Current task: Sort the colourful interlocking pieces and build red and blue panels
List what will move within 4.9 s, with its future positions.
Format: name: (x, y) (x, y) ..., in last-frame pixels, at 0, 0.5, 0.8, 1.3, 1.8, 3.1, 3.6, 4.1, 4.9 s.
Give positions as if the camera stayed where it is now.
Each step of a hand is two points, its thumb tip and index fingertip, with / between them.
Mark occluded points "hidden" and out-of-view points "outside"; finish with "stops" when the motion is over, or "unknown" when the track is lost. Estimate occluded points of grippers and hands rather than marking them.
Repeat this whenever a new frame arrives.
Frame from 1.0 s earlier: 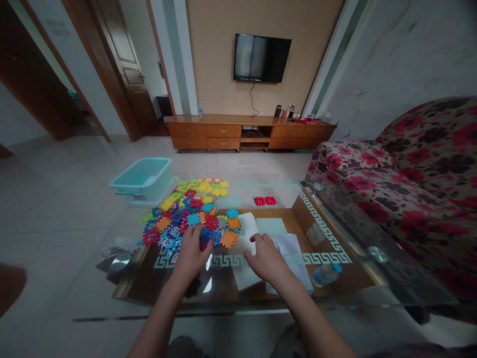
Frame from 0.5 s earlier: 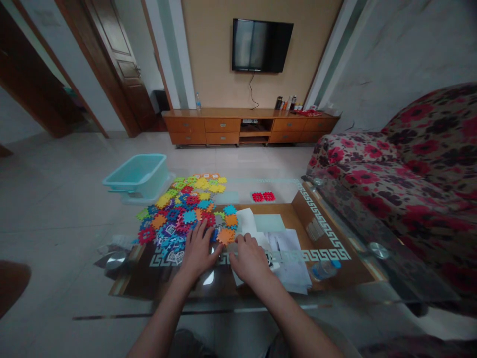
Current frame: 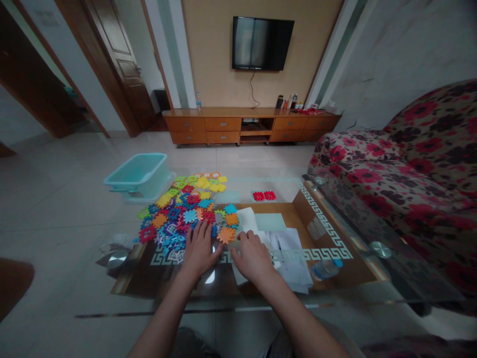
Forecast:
red interlocking square piece: hidden hidden hidden hidden hidden (232, 242) (241, 230) stops
left hand: (220, 243)/(212, 226) (219, 241)/(212, 226) (218, 241)/(212, 225) (216, 238)/(213, 224) (214, 238)/(211, 226) (215, 254)/(222, 246) (191, 249)/(185, 240) (199, 252)/(200, 235) (192, 245)/(189, 230)
right hand: (235, 248)/(238, 240) (234, 246)/(238, 240) (233, 247)/(237, 241) (234, 246)/(238, 240) (235, 246)/(239, 239) (236, 241)/(237, 247) (244, 230)/(245, 235) stops

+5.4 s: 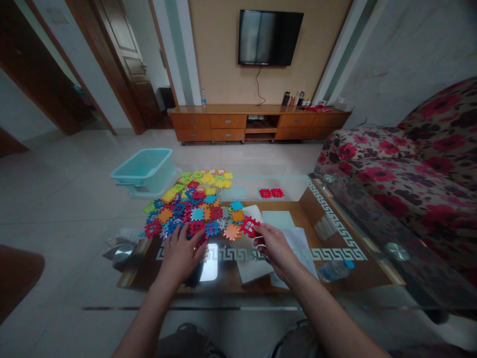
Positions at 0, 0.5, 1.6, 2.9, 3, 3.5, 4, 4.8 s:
red interlocking square piece: (250, 228) (250, 227) (244, 231) (235, 245) (235, 245) (233, 247) (231, 250) (231, 252)
red interlocking square piece: (197, 229) (197, 229) (218, 233) (232, 246) (232, 246) (231, 247) (229, 250) (228, 252)
left hand: (203, 244)/(202, 231) (205, 244)/(203, 229) (215, 237)/(205, 220) (232, 257)/(231, 238) (232, 257)/(231, 238) (232, 256)/(227, 237) (230, 254)/(226, 241) (226, 247)/(226, 241)
right hand: (254, 226)/(254, 232) (253, 226)/(254, 232) (246, 230)/(248, 237) (237, 242)/(238, 239) (237, 243)/(238, 240) (238, 243)/(236, 239) (234, 264)/(227, 237) (235, 265)/(226, 243)

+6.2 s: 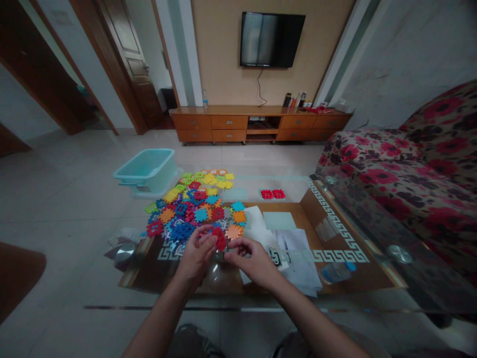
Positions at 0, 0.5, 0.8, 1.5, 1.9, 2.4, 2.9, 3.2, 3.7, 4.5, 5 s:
red interlocking square piece: (219, 239) (221, 240) (221, 240) (227, 223) (248, 201) (293, 201) (293, 192) stops
red interlocking square piece: (218, 239) (219, 240) (220, 240) (225, 223) (247, 201) (293, 201) (293, 193) stops
left hand: (216, 236)/(211, 228) (218, 238)/(211, 229) (218, 238)/(212, 229) (225, 225)/(217, 217) (248, 231)/(245, 227) (303, 276)/(298, 268) (296, 269)/(292, 262) (317, 281)/(309, 273) (320, 286)/(312, 277) (314, 278)/(307, 277) (312, 282)/(304, 277)
right hand: (225, 255)/(228, 248) (223, 253)/(225, 248) (222, 252)/(225, 248) (231, 236)/(231, 234) (251, 210)/(252, 212) (295, 208)/(298, 209) (292, 197)/(298, 199) stops

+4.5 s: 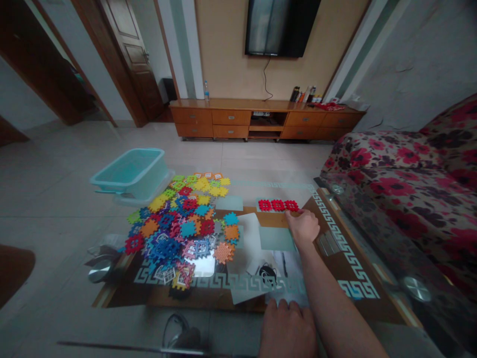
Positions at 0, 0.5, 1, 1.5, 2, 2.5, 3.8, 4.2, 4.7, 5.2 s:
left hand: (314, 329)/(305, 320) (311, 332)/(301, 318) (309, 333)/(300, 319) (311, 344)/(298, 320) (310, 345)/(298, 319) (309, 344)/(298, 320) (310, 351)/(295, 321) (300, 344)/(289, 313) (268, 325)/(261, 299) (257, 319)/(251, 296)
right hand: (290, 212)/(299, 213) (289, 212)/(299, 213) (289, 213)/(297, 213) (289, 212)/(298, 213) (289, 212)/(299, 213) (288, 212)/(299, 213) (289, 211)/(299, 213) (294, 220)/(301, 216) (296, 240)/(294, 236) (276, 235)/(275, 226)

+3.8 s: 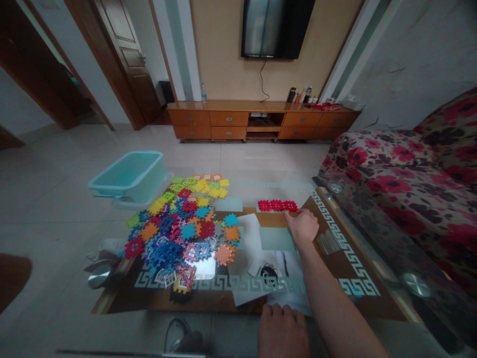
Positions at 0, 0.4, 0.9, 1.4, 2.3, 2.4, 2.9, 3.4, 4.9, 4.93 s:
left hand: (313, 351)/(298, 321) (303, 344)/(291, 313) (270, 325)/(263, 300) (259, 320)/(253, 297) (258, 313)/(252, 294) (257, 314)/(251, 294) (256, 315)/(251, 295) stops
right hand: (289, 211)/(299, 213) (294, 219)/(301, 215) (296, 240)/(294, 235) (277, 235)/(275, 226) (296, 224)/(292, 217) (296, 224)/(293, 217) (295, 223)/(293, 218) (297, 223)/(295, 215) (266, 222)/(262, 213) (265, 222)/(262, 213)

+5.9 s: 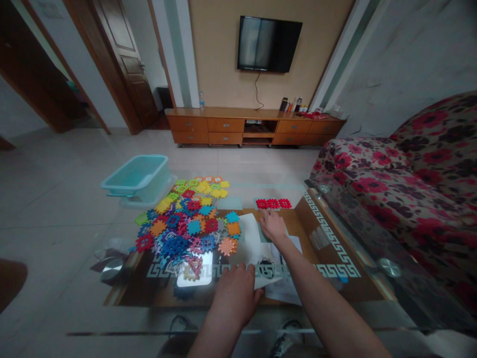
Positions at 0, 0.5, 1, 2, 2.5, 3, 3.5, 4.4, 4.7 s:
left hand: (260, 292)/(253, 279) (260, 292)/(254, 280) (260, 292)/(254, 279) (243, 287)/(238, 276) (196, 265)/(197, 250) (215, 249)/(212, 236) (221, 252)/(217, 234) (225, 254)/(221, 237) (224, 254)/(220, 236)
right hand: (262, 217)/(260, 210) (263, 216)/(261, 211) (263, 216)/(261, 210) (259, 242)/(258, 241) (257, 270)/(260, 267) (255, 271)/(257, 267) (257, 267)/(259, 262) stops

